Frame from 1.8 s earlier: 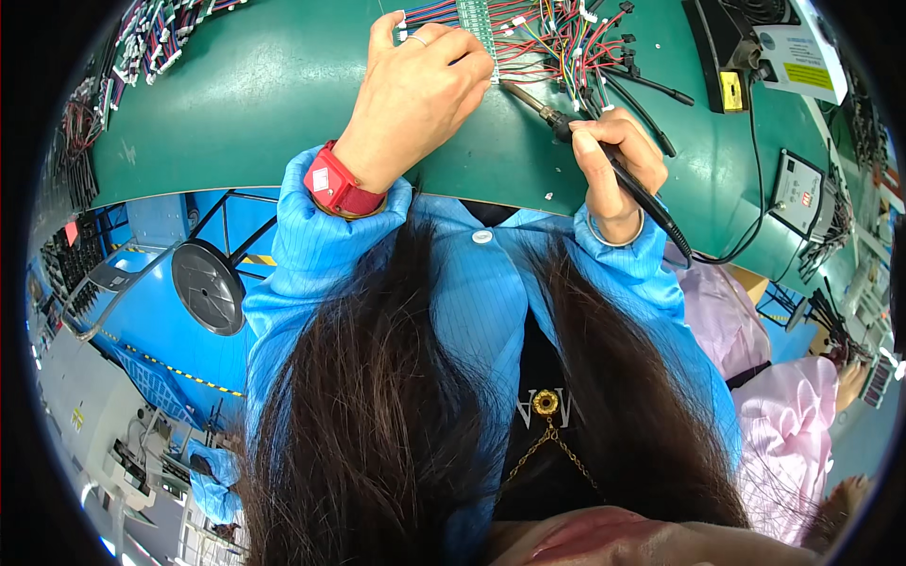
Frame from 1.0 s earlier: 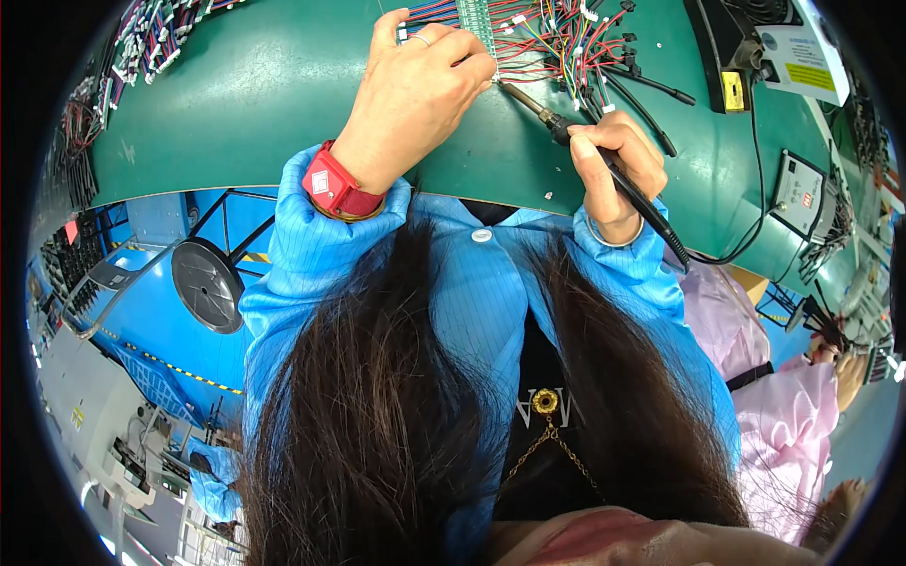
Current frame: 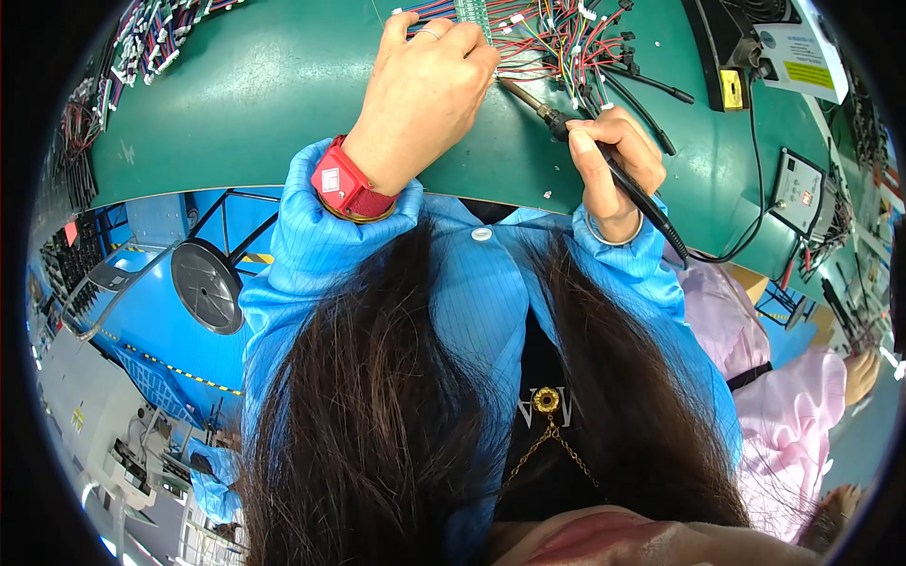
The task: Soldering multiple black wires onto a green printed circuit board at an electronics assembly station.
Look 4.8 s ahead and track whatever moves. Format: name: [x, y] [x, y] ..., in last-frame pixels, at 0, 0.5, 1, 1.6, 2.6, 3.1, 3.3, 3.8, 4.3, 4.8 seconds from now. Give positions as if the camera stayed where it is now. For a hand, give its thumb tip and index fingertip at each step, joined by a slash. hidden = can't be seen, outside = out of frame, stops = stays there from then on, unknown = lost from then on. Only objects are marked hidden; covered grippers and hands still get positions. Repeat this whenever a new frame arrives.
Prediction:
soldering iron: [582, 137] [593, 136] [618, 149] [797, 139] [777, 85] stops
green circuit board with attached wires: [474, 20] [474, 20] [474, 20] [474, 20] [474, 20] [515, 44] [518, 42] [519, 47] [520, 60] [517, 57]
thin solder wire: [375, 11] [353, 24] [290, 28] stops
left hand: [473, 67]/[474, 64] [435, 65]/[436, 64] [386, 74]/[388, 70] [357, 102]/[375, 73] [474, 148]/[485, 110] [450, 121]/[467, 91] [422, 70]/[437, 47] [420, 27]/[445, 37] [423, 36]/[448, 41] [426, 38]/[448, 45]
right hand: [573, 140]/[574, 133] [586, 140]/[590, 132] [622, 153]/[620, 147] [803, 133]/[799, 129] [531, 37]/outside [554, 35]/[568, 27] [547, 50]/[582, 54] [556, 61]/[557, 59] [559, 72]/[550, 61] [549, 79]/[550, 67]

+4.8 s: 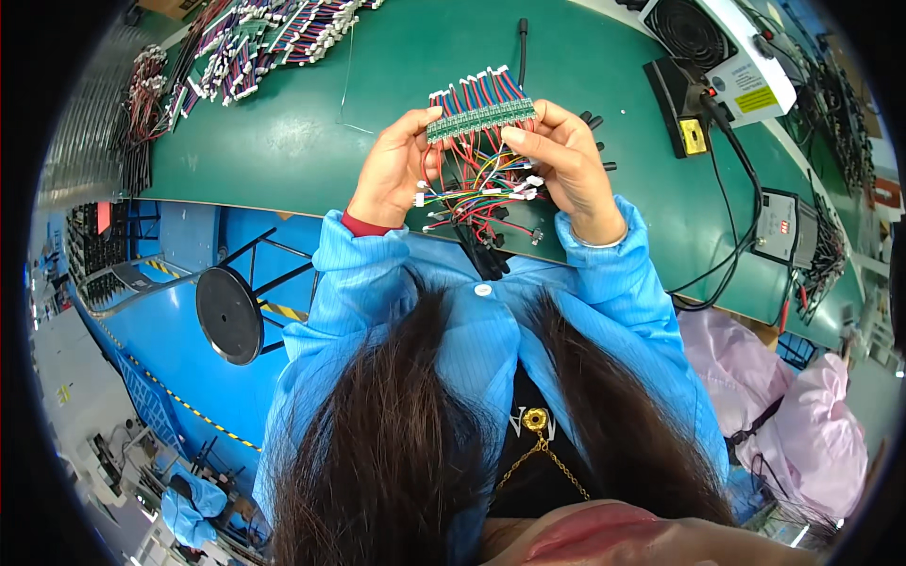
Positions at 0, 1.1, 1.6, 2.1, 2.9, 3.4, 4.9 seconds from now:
green circuit board with attached wires: [481, 120] [479, 125] [477, 124] [469, 123] [472, 129] [483, 133] [456, 119]
left hand: [433, 112]/[448, 119] [429, 108]/[437, 116] [416, 108]/[422, 120] [412, 112]/[411, 133] [420, 120]/[414, 141] [432, 130]/[423, 147] [400, 113]/[409, 122]
right hand: [512, 139]/[513, 131] [506, 143]/[518, 140] [506, 144]/[512, 129] [504, 144]/[512, 112] [500, 146]/[522, 111] [503, 146]/[526, 122] [518, 128]/[507, 108]

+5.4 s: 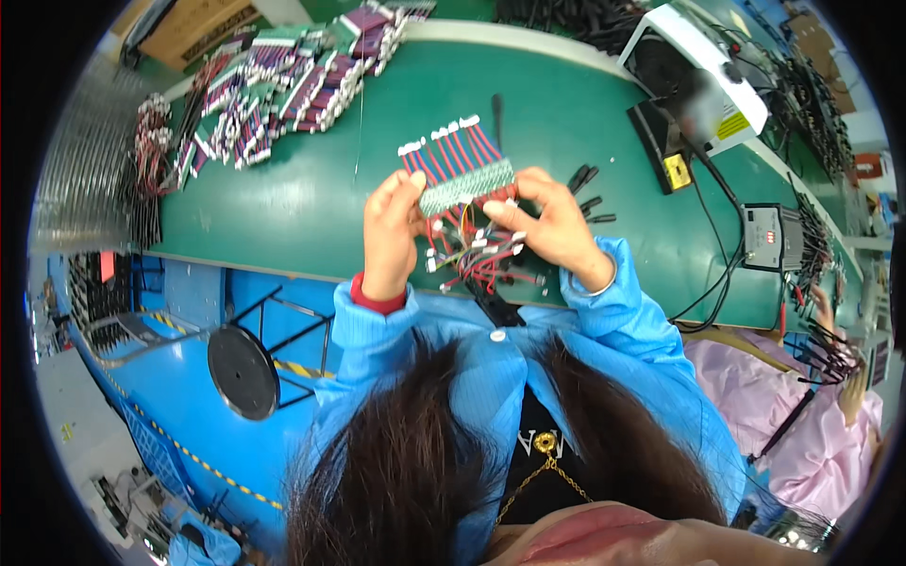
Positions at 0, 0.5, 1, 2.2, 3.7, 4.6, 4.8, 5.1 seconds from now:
green circuit board with attached wires: [467, 188] outside outside hidden hidden hidden hidden hidden
loose black cables with red leads: hidden hidden hidden hidden hidden [169, 192] [196, 191] [208, 193]
left hand: [413, 178]/[421, 186] [380, 188]/[376, 170] [413, 188]/[416, 191] [189, 207]/[190, 211] [181, 220]/[175, 223] [165, 184]/[163, 186] [194, 185]/[193, 186] [198, 173]/[204, 165]
right hand: [498, 206]/[495, 199] outside outside [407, 451]/[419, 450] [334, 318]/[334, 310] stops

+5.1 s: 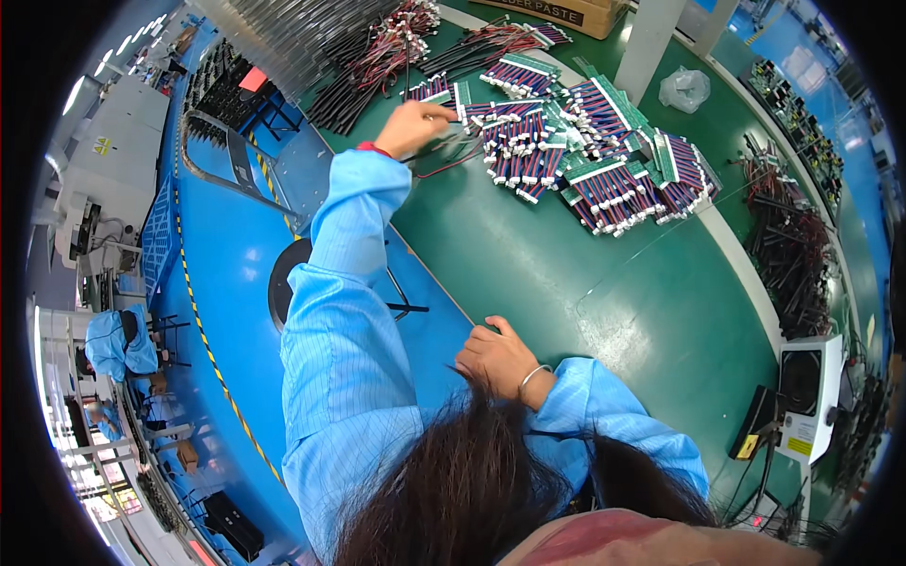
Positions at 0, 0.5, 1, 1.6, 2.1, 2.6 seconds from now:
green circuit board with attached wires: [534, 35] [534, 35] [527, 15] outside outside [764, 409]
left hand: [436, 121]/[446, 119] [458, 69]/[446, 47] [474, 46]/[451, 43] [410, 26]/[388, 24] [476, 123]/[512, 136] [631, 437]/[638, 452]
right hand: [462, 363]/[466, 361] [462, 366]/[459, 357] [449, 353]/[441, 345] [460, 361]/[464, 359] [539, 359]/[546, 359] [665, 462]/[659, 446]

